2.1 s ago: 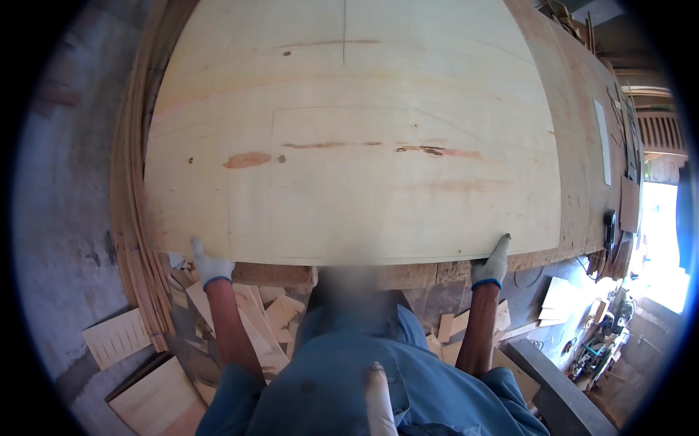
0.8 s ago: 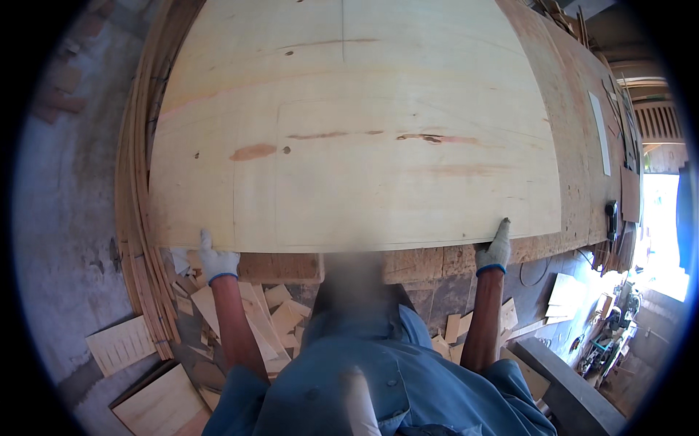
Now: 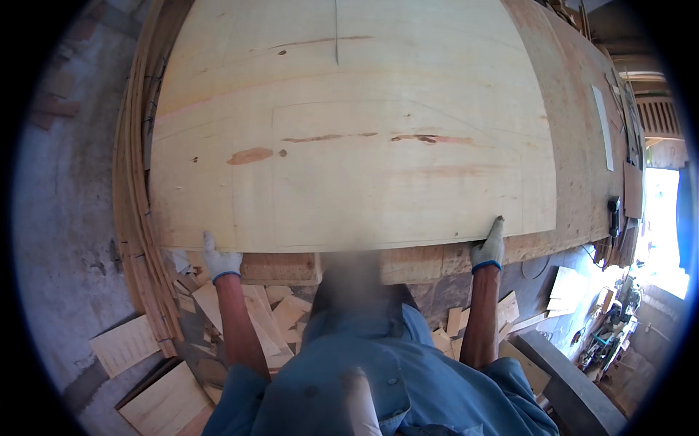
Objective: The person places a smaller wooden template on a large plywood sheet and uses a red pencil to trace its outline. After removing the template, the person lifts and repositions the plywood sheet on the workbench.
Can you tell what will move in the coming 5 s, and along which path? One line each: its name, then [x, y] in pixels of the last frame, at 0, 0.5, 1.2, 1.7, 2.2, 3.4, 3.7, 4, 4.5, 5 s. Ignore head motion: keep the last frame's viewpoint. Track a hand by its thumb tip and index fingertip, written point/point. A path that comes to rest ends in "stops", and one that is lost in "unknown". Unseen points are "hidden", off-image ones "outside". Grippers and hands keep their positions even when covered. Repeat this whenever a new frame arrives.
large pale plywood sheet: [347, 93] [348, 89] [349, 75] [348, 72] [347, 69] [347, 39] [368, 45] [375, 54] [390, 71] [488, 99]
left hand: [204, 232]/[213, 224] [205, 229]/[215, 220] [203, 212]/[214, 203] [203, 203]/[214, 194] [203, 198]/[213, 191] [183, 202]/[188, 193] [224, 223]/[227, 207] [290, 265]/[293, 245] [234, 254]/[233, 233] [329, 231]/[350, 207]
right hand: [500, 218]/[489, 214] [501, 215]/[488, 210] [501, 196]/[491, 192] [501, 188]/[491, 184] [500, 183]/[489, 181] [460, 187]/[435, 180] [376, 207]/[352, 202] [338, 243]/[333, 223] [502, 219]/[474, 207] [578, 210]/[564, 193]

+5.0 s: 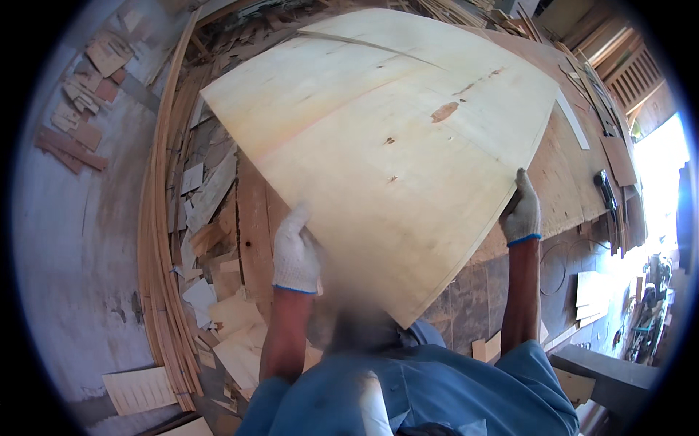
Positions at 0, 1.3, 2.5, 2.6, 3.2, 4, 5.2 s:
large pale plywood sheet: [393, 109] [371, 68] [421, 86] [423, 87] [427, 136] [406, 122] [429, 245]
left hand: [304, 207]/[320, 198] [290, 98]/[303, 78] [395, 138]/[393, 135] [401, 142]/[402, 137] [389, 225]/[390, 214] [388, 228]/[385, 214] outside/[446, 415]
right hand: [521, 171]/[507, 165] [586, 125]/[565, 138] [560, 185]/[558, 203] [561, 189]/[556, 206] [562, 235]/[550, 250] [590, 179]/[584, 193] [567, 258]/[555, 260]

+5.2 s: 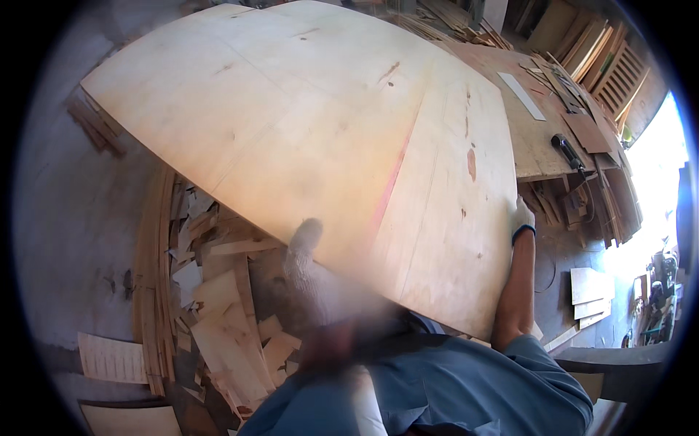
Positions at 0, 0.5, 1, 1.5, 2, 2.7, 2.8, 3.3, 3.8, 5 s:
large pale plywood sheet: [328, 118] [333, 212] [401, 287] [445, 294] [423, 297] [368, 306] [360, 307] [352, 295] [336, 303] [307, 290]
left hand: [314, 221]/[315, 203] [324, 405]/[315, 371] outside/[386, 424] outside/[436, 431] [469, 423]/[462, 418] outside/[371, 435] outside/[360, 434] [306, 426]/[312, 418] [313, 420]/[317, 410] [244, 406]/[249, 396]
right hand: [519, 194]/[509, 202] [522, 252]/[513, 258] [535, 262]/[522, 268] [551, 284]/[544, 294] [559, 288]/[556, 292] [557, 298]/[550, 311] [556, 302]/[549, 316] [522, 297]/[518, 312] [522, 362]/[518, 362] [497, 396]/[488, 386]

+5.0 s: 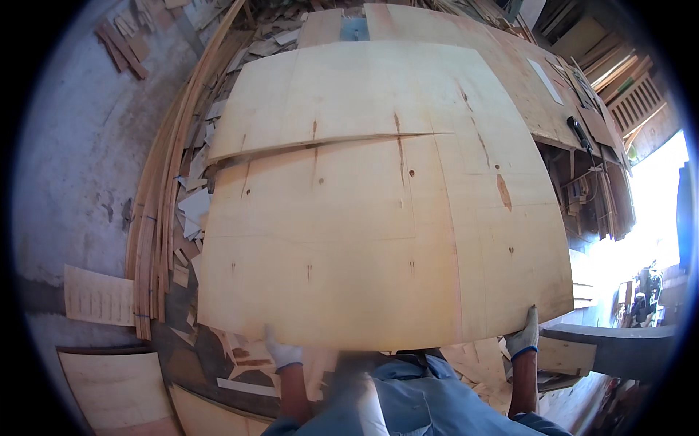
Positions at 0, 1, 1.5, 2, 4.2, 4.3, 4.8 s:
large pale plywood sheet: [371, 180] [371, 184] [345, 188] [344, 176] [349, 158] [349, 156] [351, 143]
left hand: [267, 326]/[272, 315] [291, 350]/[302, 338] [241, 334]/[238, 327] [224, 319]/[234, 312] [241, 302]/[254, 295] [240, 298]/[255, 291] [245, 279]/[261, 274]
right hand: [534, 307]/[522, 302] [531, 290]/[518, 290] [493, 331]/[476, 326] [493, 321]/[480, 316] [511, 294]/[497, 294] [511, 292]/[497, 291] [514, 273]/[501, 273]

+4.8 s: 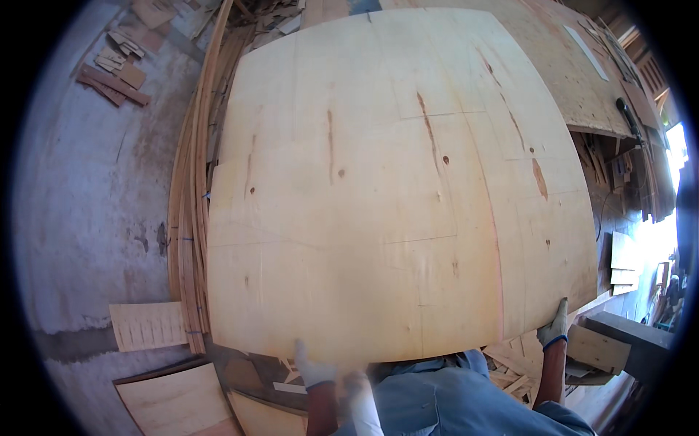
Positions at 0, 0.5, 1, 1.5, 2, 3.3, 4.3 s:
large pale plywood sheet: [391, 166] [389, 144] [385, 118] [383, 99] [376, 86] [372, 61] [373, 47]
left hand: [295, 341]/[310, 329] [294, 319]/[308, 309] [297, 287]/[302, 277] [283, 262]/[296, 253] [280, 233]/[290, 229] [280, 190]/[293, 188] [283, 164]/[294, 162]
right hand: [566, 298]/[553, 294] [567, 273]/[553, 271] [564, 247]/[551, 244] [558, 229]/[547, 228] [556, 211]/[545, 211] [547, 161]/[534, 162] [535, 134]/[523, 135]

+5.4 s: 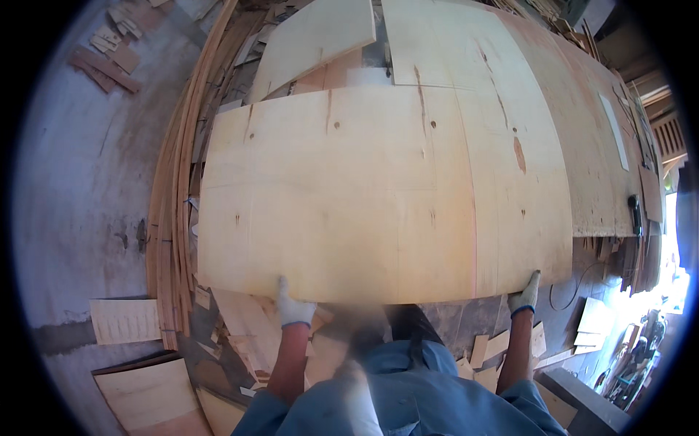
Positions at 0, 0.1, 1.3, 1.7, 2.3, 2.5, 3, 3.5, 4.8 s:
large pale plywood sheet: [399, 153] [395, 152] [368, 154] [396, 155] [412, 158] [416, 157] [423, 160] [413, 165] [410, 169]
left hand: [278, 277]/[290, 269] [281, 278]/[292, 270] [321, 304]/[325, 298] [312, 296]/[315, 287] [284, 282]/[299, 276] [286, 282]/[299, 274] [283, 286]/[298, 279] [283, 287]/[298, 280] [284, 291]/[297, 284]
right hand: [537, 271]/[526, 266] [531, 272]/[521, 276] [325, 151]/[326, 137] [405, 231]/[407, 221] [511, 297]/[497, 304] [522, 287]/[505, 291] [532, 279]/[521, 274] [538, 276]/[526, 272] [576, 260]/[567, 273]

